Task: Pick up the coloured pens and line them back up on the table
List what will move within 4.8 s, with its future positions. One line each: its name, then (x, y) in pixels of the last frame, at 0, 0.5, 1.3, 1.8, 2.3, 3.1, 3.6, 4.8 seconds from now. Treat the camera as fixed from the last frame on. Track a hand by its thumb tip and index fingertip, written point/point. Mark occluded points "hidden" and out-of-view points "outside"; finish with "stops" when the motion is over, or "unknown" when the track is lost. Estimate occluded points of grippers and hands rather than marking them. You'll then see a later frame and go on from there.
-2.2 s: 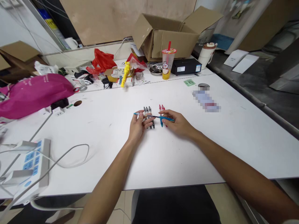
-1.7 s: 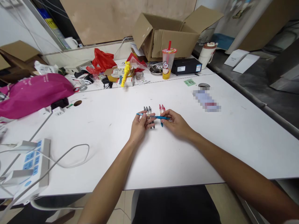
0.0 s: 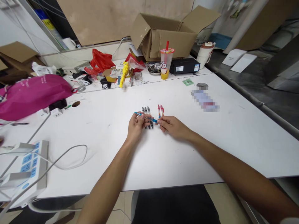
blue pen: (150, 119) (146, 123) (157, 117) stops
left hand: (146, 114)/(144, 114) (142, 113)/(138, 110) (143, 114)/(144, 113) stops
right hand: (157, 121)/(161, 130) (160, 117)/(157, 119) (156, 127)/(152, 124) (157, 126)/(153, 125) (158, 128)/(155, 125) (153, 129)/(148, 122) (154, 125)/(150, 122) (157, 119)/(157, 128)

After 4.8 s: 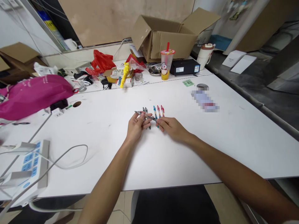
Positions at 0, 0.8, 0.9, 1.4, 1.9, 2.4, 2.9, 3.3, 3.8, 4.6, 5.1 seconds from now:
left hand: (145, 112)/(145, 114) (150, 116)/(149, 116) (150, 115)/(149, 115) (145, 111)/(144, 116) (144, 111)/(143, 116) (144, 111)/(143, 116) (135, 111)/(142, 115) (128, 111)/(133, 114) (136, 109)/(136, 114) (129, 108)/(132, 112) (128, 109)/(131, 112)
right hand: (158, 119)/(157, 128) (156, 123)/(162, 132) (155, 124)/(161, 130) (157, 121)/(156, 121) (158, 121)/(157, 116) (158, 119)/(156, 117) (159, 118)/(158, 116) (168, 109)/(168, 109) (159, 117)/(159, 119) (163, 114)/(163, 116) (163, 113)/(164, 115)

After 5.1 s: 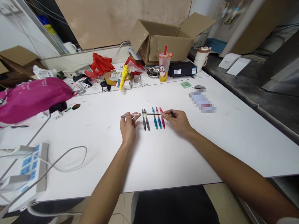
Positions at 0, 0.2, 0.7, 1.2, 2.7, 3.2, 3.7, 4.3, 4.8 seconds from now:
black pen: (146, 114) (146, 115) (147, 117) (149, 118) (149, 119) (149, 120) (147, 121) (146, 125) (146, 125)
left hand: (128, 111)/(130, 114) (130, 111)/(132, 115) (135, 111)/(135, 116) (138, 112)/(138, 116) (144, 114)/(143, 115) (145, 115)/(143, 115) (144, 115)/(143, 113) (143, 115)/(138, 112) (143, 115)/(140, 110)
right hand: (162, 115)/(163, 117) (161, 115)/(161, 118) (163, 114)/(159, 116) (159, 121)/(156, 120) (157, 121)/(157, 125) (157, 120)/(158, 130) (155, 125)/(157, 132) (157, 122)/(157, 127) (152, 139)/(146, 133)

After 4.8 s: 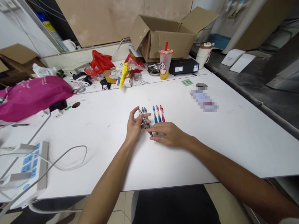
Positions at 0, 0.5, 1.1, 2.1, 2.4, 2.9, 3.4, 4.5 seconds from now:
black pen: (146, 123) (150, 118) (153, 117) stops
left hand: (144, 113)/(140, 108) (144, 116)/(147, 115) (145, 116)/(147, 116) (142, 115)/(144, 114) (142, 115)/(143, 114) (141, 115)/(142, 114) (138, 111)/(142, 112) (145, 112)/(145, 115)
right hand: (152, 138)/(146, 132) (151, 129)/(149, 126) (153, 128)/(151, 125) (151, 128)/(150, 127) (149, 130)/(145, 125) (156, 118)/(152, 113) (159, 121)/(156, 116) (156, 120)/(156, 116)

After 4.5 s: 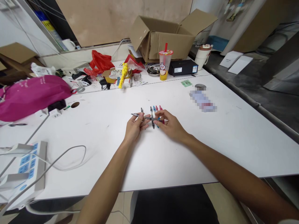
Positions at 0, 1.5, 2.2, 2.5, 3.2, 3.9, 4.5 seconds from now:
left hand: (144, 113)/(144, 115) (131, 111)/(134, 114) (135, 110)/(134, 114) (137, 111)/(136, 113) (127, 111)/(128, 111) (134, 111)/(132, 111) (139, 112)/(138, 114)
right hand: (155, 121)/(155, 116) (163, 112)/(164, 112) (164, 111)/(162, 111) (159, 115)/(160, 118) (163, 112)/(163, 116) stops

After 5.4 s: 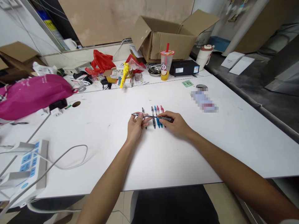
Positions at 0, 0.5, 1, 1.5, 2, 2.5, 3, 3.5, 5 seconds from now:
black pen: (151, 116) (152, 118) (151, 118) (151, 118) (150, 120) (150, 121) (145, 125) (144, 123) (151, 117)
left hand: (143, 111)/(141, 114) (149, 114)/(146, 115) (147, 113)/(145, 115) (148, 114)/(145, 115) (148, 114)/(146, 114) (147, 115)/(140, 108) (144, 114)/(140, 110) (144, 114)/(138, 108) (142, 116)/(140, 115)
right hand: (160, 120)/(157, 118) (159, 119)/(158, 119) (158, 120)/(158, 121) (158, 120)/(160, 125) (157, 121)/(157, 128) (157, 123)/(159, 130) (158, 122)/(158, 125) (155, 132)/(150, 125) (151, 128)/(149, 126)

